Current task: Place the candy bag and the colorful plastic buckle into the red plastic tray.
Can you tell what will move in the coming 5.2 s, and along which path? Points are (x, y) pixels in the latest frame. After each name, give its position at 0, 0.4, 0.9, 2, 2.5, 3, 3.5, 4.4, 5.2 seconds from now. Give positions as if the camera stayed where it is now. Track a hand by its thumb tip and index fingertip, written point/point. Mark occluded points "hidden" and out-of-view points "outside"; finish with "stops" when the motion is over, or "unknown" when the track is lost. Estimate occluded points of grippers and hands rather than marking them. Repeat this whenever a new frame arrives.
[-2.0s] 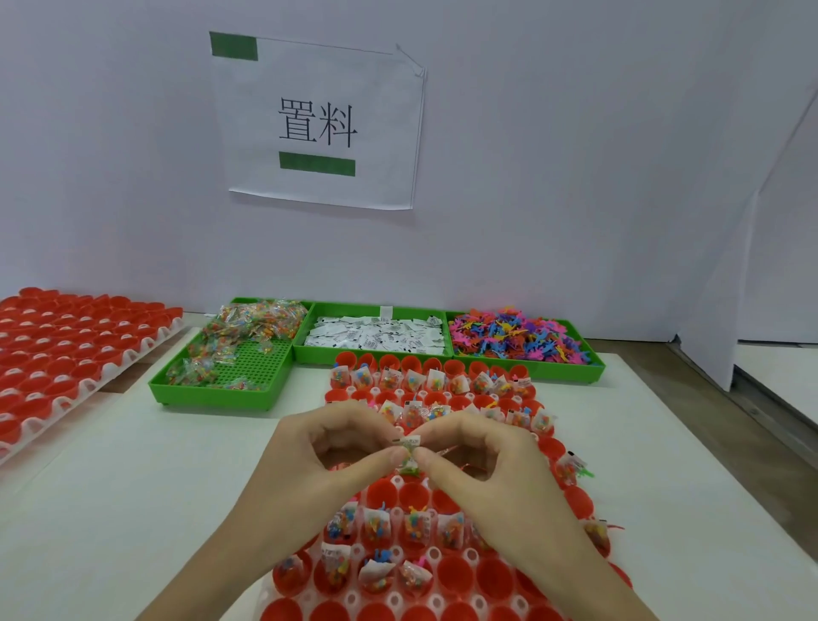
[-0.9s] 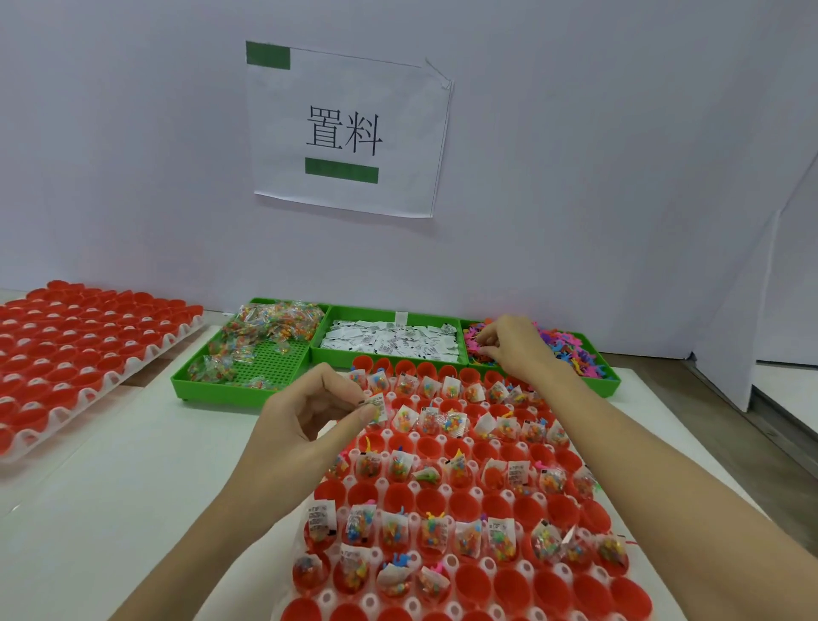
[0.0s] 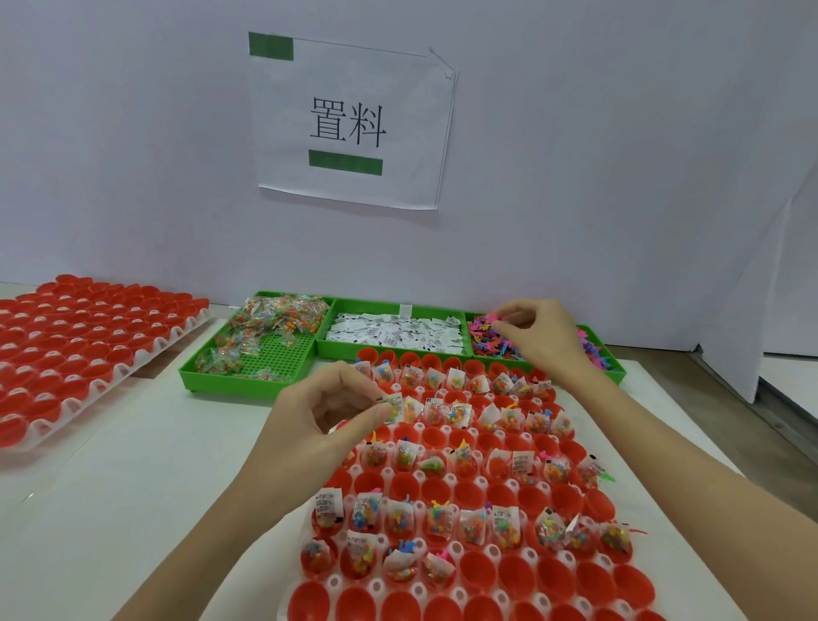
clear candy bag with white label: (392, 407) (428, 437) (441, 455) (478, 564) (478, 576) (476, 579) (478, 571) stops
pink plastic buckle: (492, 319) (441, 417) (441, 435) (472, 547) (477, 557) (482, 566) (479, 558) stops
left hand: (389, 412)/(381, 406) (425, 441)/(421, 428) (439, 455)/(427, 440) (485, 574)/(475, 539) unknown
right hand: (494, 321)/(494, 317) (449, 429)/(446, 416) (461, 442)/(445, 432) (483, 560)/(486, 556) (484, 580)/(479, 569) (491, 558)/(480, 559) (492, 556)/(480, 541) (542, 407)/(537, 435) (542, 409)/(536, 436)

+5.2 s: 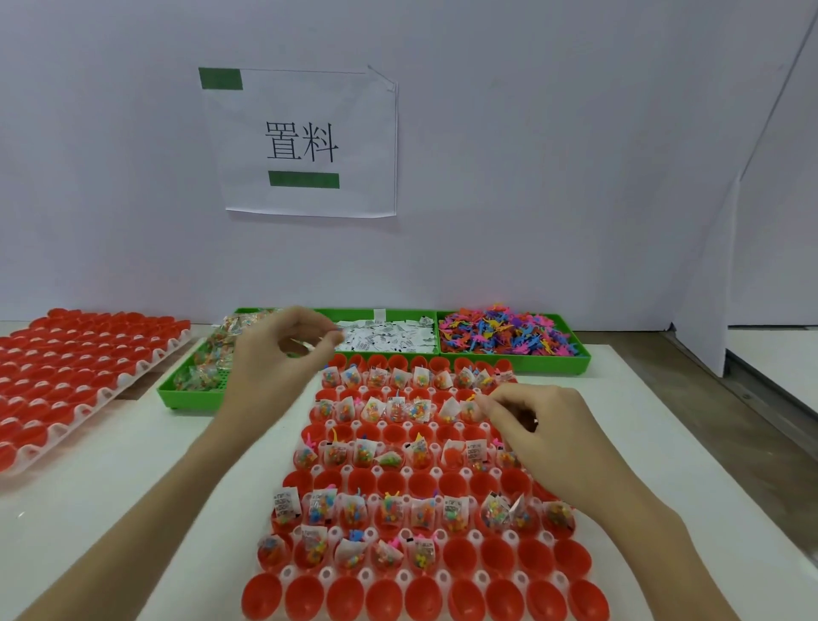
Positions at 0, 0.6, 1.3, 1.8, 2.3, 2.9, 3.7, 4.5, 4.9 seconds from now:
clear candy bag: (329, 338) (341, 392) (331, 388) (333, 391) (336, 385) (365, 395) (369, 402) (340, 380) (341, 383)
small white printed packet: hidden hidden hidden (408, 339) (402, 326) (375, 399) (371, 399) (339, 375) (340, 378)
left hand: (336, 339)/(335, 331) (335, 397)/(336, 388) (330, 392)/(329, 385) (329, 395)/(330, 389) (333, 389)/(331, 379) (359, 401)/(355, 390) (366, 408)/(363, 396) (337, 387)/(331, 378) (340, 388)/(339, 372)
right hand: (478, 398)/(478, 424) (463, 398)/(453, 404) (402, 350)/(410, 346) (407, 342)/(411, 344) (403, 323)/(406, 323) (373, 386)/(357, 382) (396, 360)/(383, 377) (455, 346)/(457, 337) (462, 328)/(461, 327)

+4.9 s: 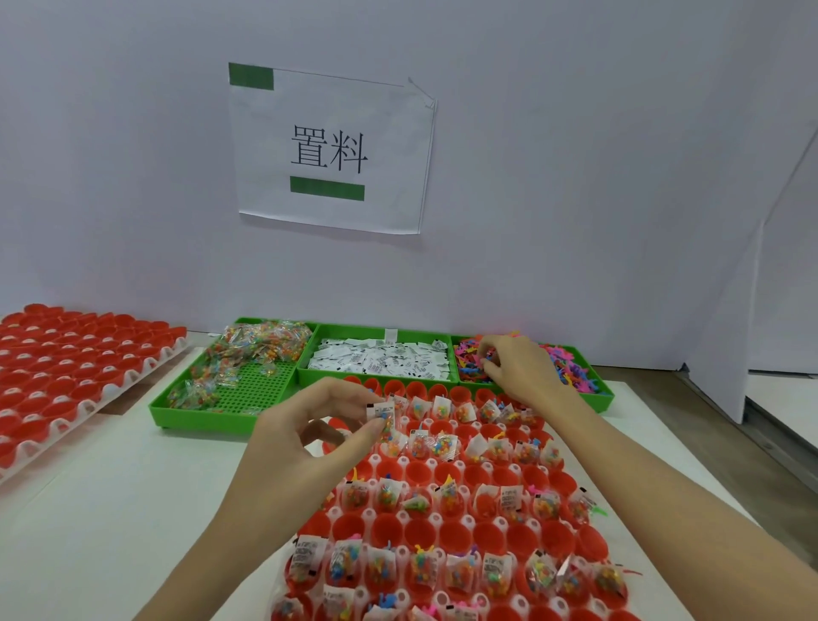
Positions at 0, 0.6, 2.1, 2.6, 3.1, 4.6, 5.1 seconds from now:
clear candy bag: (382, 420) (391, 430) (506, 546) (509, 612) outside hidden hidden
small white printed packet: (381, 414) (390, 424) (506, 537) (512, 605) (514, 616) hidden hidden
pink plastic buckle: (486, 357) (495, 354) (516, 523) (528, 601) (521, 610) hidden hidden
left hand: (380, 426)/(380, 407) (390, 434)/(387, 420) (503, 553)/(506, 525) unknown
right hand: (483, 357)/(482, 355) (498, 351)/(497, 349) (520, 552)/(512, 534) (518, 620)/(524, 606) outside unknown

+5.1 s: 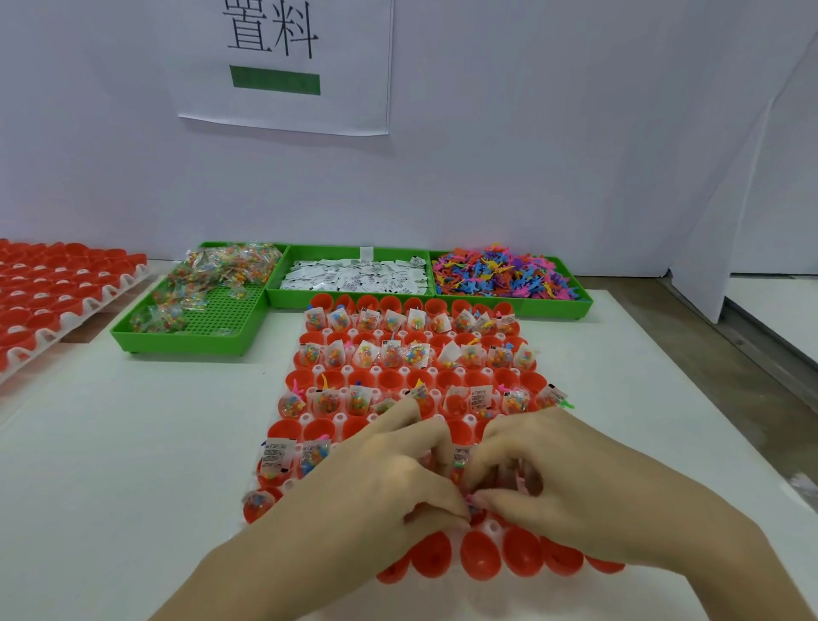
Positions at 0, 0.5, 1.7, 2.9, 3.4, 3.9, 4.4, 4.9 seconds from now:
clear candy bag: hidden hidden hidden (267, 258) (345, 296) (352, 321) (346, 328) (347, 330)

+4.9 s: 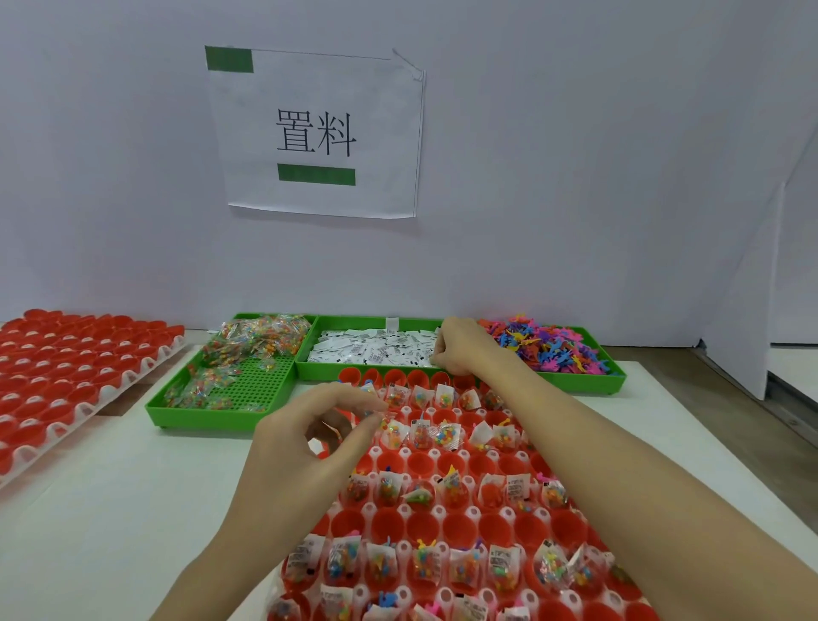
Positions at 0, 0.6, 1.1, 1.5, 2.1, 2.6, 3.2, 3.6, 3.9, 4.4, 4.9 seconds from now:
clear candy bag: (381, 415) (369, 404) (393, 429) (410, 440) (404, 438) (395, 433) (397, 436) (401, 437) (400, 438) (444, 479) (508, 530)
small white printed packet: hidden (438, 337) (413, 420) (414, 446) (400, 438) (391, 432) (393, 436) (404, 445) (406, 446) (447, 484) (508, 524)
orange plastic buckle: hidden hidden hidden hidden hidden hidden (500, 358) (504, 352) (504, 354) (460, 482) (525, 526)
left hand: (372, 422)/(383, 412) (372, 419)/(371, 414) (389, 429)/(387, 423) (403, 436)/(399, 426) (414, 451)/(403, 446) (405, 445)/(395, 437) (407, 449)/(397, 442) (410, 451)/(398, 439) (411, 451)/(399, 433) (443, 486)/(441, 464) (511, 543)/(502, 502)
right hand: (440, 358)/(448, 361) (440, 334)/(437, 334) (424, 410)/(415, 415) (424, 434)/(411, 431) (512, 349)/(504, 351) (485, 364)/(483, 359) (504, 355)/(504, 362) (508, 349)/(507, 350) (509, 353)/(507, 352) (469, 483)/(460, 484) (533, 523)/(515, 520)

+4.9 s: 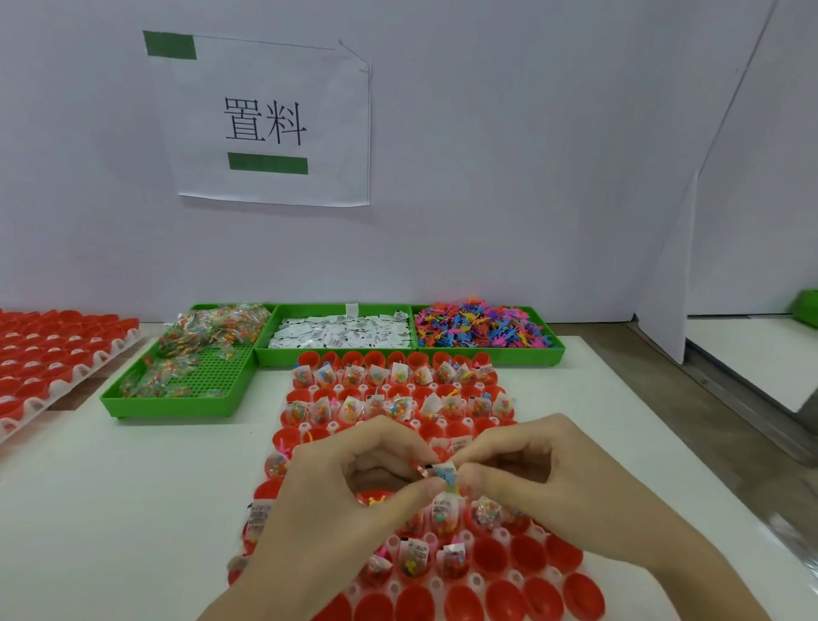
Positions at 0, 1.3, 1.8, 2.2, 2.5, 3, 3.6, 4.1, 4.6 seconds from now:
clear candy bag: (442, 478) (495, 564) (497, 551) (488, 558) (488, 558) (488, 558) (488, 558) (488, 558) hidden
small white printed packet: (442, 472) hidden (496, 547) (485, 555) (485, 555) (485, 555) (485, 555) (485, 555) hidden
clear candy bag: hidden hidden hidden hidden hidden hidden (197, 341) (348, 377) (323, 391)
left hand: (441, 486)/(434, 452) (452, 582)/(460, 584) (509, 566)/(500, 582) (479, 500)/(480, 501) (302, 351)/(306, 356) (191, 373)/(186, 362) (194, 360)/(193, 353) (359, 387)/(361, 371) (339, 403)/(332, 381)
right hand: (458, 466)/(443, 465) (496, 565)/(515, 565) (484, 534)/(470, 526) (478, 372)/(459, 384) (483, 376)/(464, 387) (485, 379)/(467, 390) (491, 379)/(473, 391) (495, 386)/(477, 402) (394, 321)/(391, 326)

